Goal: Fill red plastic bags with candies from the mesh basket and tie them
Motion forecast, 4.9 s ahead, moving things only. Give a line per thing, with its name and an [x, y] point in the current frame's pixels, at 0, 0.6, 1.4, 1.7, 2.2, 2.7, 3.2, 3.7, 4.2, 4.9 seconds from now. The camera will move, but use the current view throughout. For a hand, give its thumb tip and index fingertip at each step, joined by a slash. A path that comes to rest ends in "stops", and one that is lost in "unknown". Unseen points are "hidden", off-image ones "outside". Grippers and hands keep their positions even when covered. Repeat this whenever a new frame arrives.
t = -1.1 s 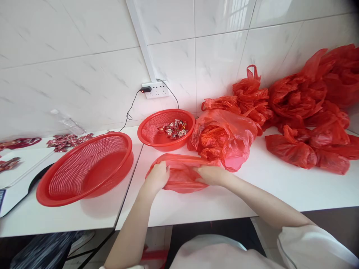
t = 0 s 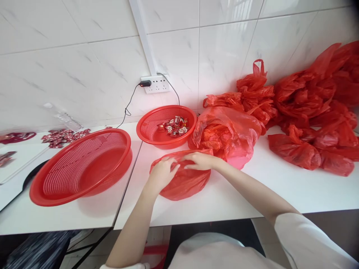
red plastic bag: [183, 178] [175, 172] [191, 178] stops
red mesh basket: [167, 126] [167, 126] [166, 124] [165, 116] [183, 105] [178, 113] [178, 114] [175, 113] [183, 115] [176, 114]
red candy packet: hidden hidden hidden hidden [172, 141] [172, 141] [172, 141] [172, 141] [177, 146] [184, 138]
dark red wrapped candy: hidden hidden hidden hidden hidden [181, 132] [181, 133] [179, 167] stops
left hand: [177, 164]/[178, 163] [177, 176]/[173, 160] [165, 145]/[169, 147] [167, 147]/[168, 146] [176, 151]/[177, 143] [173, 150]/[176, 144] [173, 150]/[177, 144] [172, 149]/[176, 145] [174, 150]/[176, 145] [172, 149]/[174, 143]
right hand: [185, 169]/[180, 163] [211, 150]/[211, 152] [197, 128]/[187, 129] [192, 140]/[188, 143] [179, 153]/[179, 137] [186, 143]/[178, 141] [187, 139]/[186, 140] [182, 144]/[181, 150] [177, 159]/[173, 144] [182, 140]/[182, 128]

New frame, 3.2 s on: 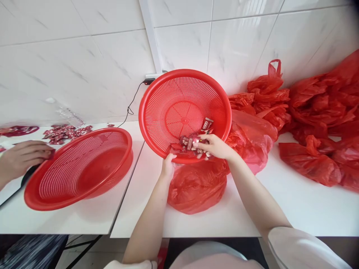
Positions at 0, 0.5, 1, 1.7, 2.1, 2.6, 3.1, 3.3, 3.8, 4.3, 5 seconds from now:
red mesh basket: [185, 117] [181, 115] [189, 118] [182, 116] [185, 116] [188, 116] [182, 119] [183, 118] [189, 115] [196, 112] [183, 109]
red candy packet: [177, 147] [177, 147] [181, 152] [190, 144] [190, 152] [195, 182] stops
dark red wrapped candy: [190, 143] [186, 185] stops
right hand: [194, 145]/[192, 146] [187, 151]/[186, 156] [181, 166]/[177, 148] [187, 146]/[188, 132] [190, 152]/[185, 146] [182, 161]/[182, 145] [189, 163]/[182, 159] [192, 154]/[185, 153] [190, 177]/[182, 174] [183, 154]/[185, 139] [189, 150]/[181, 148]

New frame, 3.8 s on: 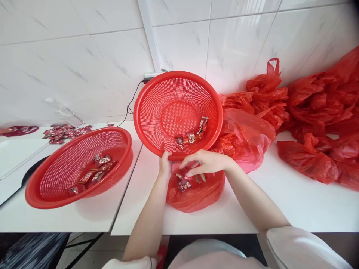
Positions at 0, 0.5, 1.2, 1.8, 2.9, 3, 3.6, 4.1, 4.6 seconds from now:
red mesh basket: [188, 114] [195, 111] [182, 109] [176, 105] [184, 112] [182, 111] [182, 112] [182, 112] [179, 112]
red and gold candy packet: hidden hidden hidden hidden [187, 153] [188, 151] [200, 131] [199, 135] [193, 148]
right hand: [189, 175]/[181, 172] [182, 153]/[184, 138] [188, 149]/[180, 147] [185, 156]/[186, 165] [190, 162]/[184, 147] [190, 156]/[185, 145] [195, 136]/[191, 135] [198, 130]/[189, 137] [189, 157]/[187, 155]

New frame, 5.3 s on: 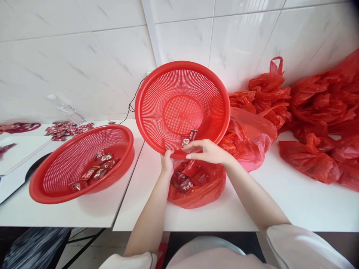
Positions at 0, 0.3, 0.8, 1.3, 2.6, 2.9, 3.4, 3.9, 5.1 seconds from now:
red mesh basket: [183, 111] [196, 112] [183, 109] [175, 111] [198, 89] [155, 115] [56, 200] [72, 182] [75, 172]
red mesh basket: [83, 164] [83, 164] [83, 164] [83, 164] [99, 159] [126, 145] [151, 133] [166, 125] [166, 125]
dark red wrapped candy: [193, 135] [195, 143] [190, 143] [188, 167] stops
left hand: [173, 151]/[174, 146] [179, 152]/[178, 146] [173, 150]/[173, 144] [170, 148]/[170, 145] [153, 148]/[149, 141] unknown
right hand: [188, 158]/[182, 150] [185, 154]/[186, 143] [191, 148]/[187, 146] [194, 172]/[185, 166] [215, 127]/[204, 125] [205, 145]/[192, 148] [135, 185]/[133, 192] [112, 188]/[116, 187] [224, 166]/[221, 169]

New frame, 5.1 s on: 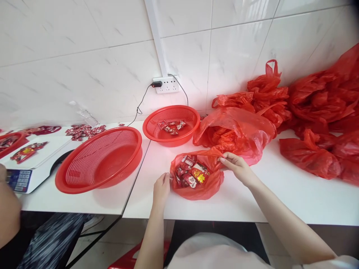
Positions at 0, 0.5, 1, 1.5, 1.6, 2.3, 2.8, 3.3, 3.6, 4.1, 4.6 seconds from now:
red plastic bag: [197, 175] [199, 170] [200, 170] [199, 169] [200, 168] [199, 148] [195, 142] [190, 141] [185, 131] [191, 131] [197, 124]
left hand: [170, 173]/[174, 179] [171, 165]/[172, 169] [170, 156]/[174, 157] [194, 165]/[178, 139] [197, 161]/[187, 139] [183, 117]/[188, 127] [208, 141]/[207, 138] [193, 128]/[199, 128] [188, 125]/[191, 120] [193, 141]/[199, 134] [190, 126]/[196, 123]
right hand: [221, 158]/[219, 162] [230, 148]/[228, 154] [197, 157]/[194, 151] [184, 135]/[184, 135] [183, 130]/[185, 137] [216, 108]/[213, 119] [199, 126]/[195, 132] [209, 123]/[208, 122] [200, 139]/[206, 144] [197, 139]/[189, 120] [198, 128]/[190, 128]

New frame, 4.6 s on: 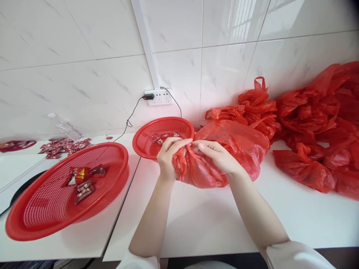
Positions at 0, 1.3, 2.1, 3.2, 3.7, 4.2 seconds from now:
red plastic bag: [202, 167] [214, 165] [204, 191] hidden hidden hidden
left hand: [187, 146]/[193, 143] [166, 154]/[172, 155] [180, 160]/[182, 155] [192, 163]/[192, 158] [196, 166]/[198, 162] [216, 171]/[210, 167]
right hand: [196, 149]/[187, 149] [232, 138]/[232, 135] [188, 186]/[187, 176] [334, 173]/[312, 164] unknown

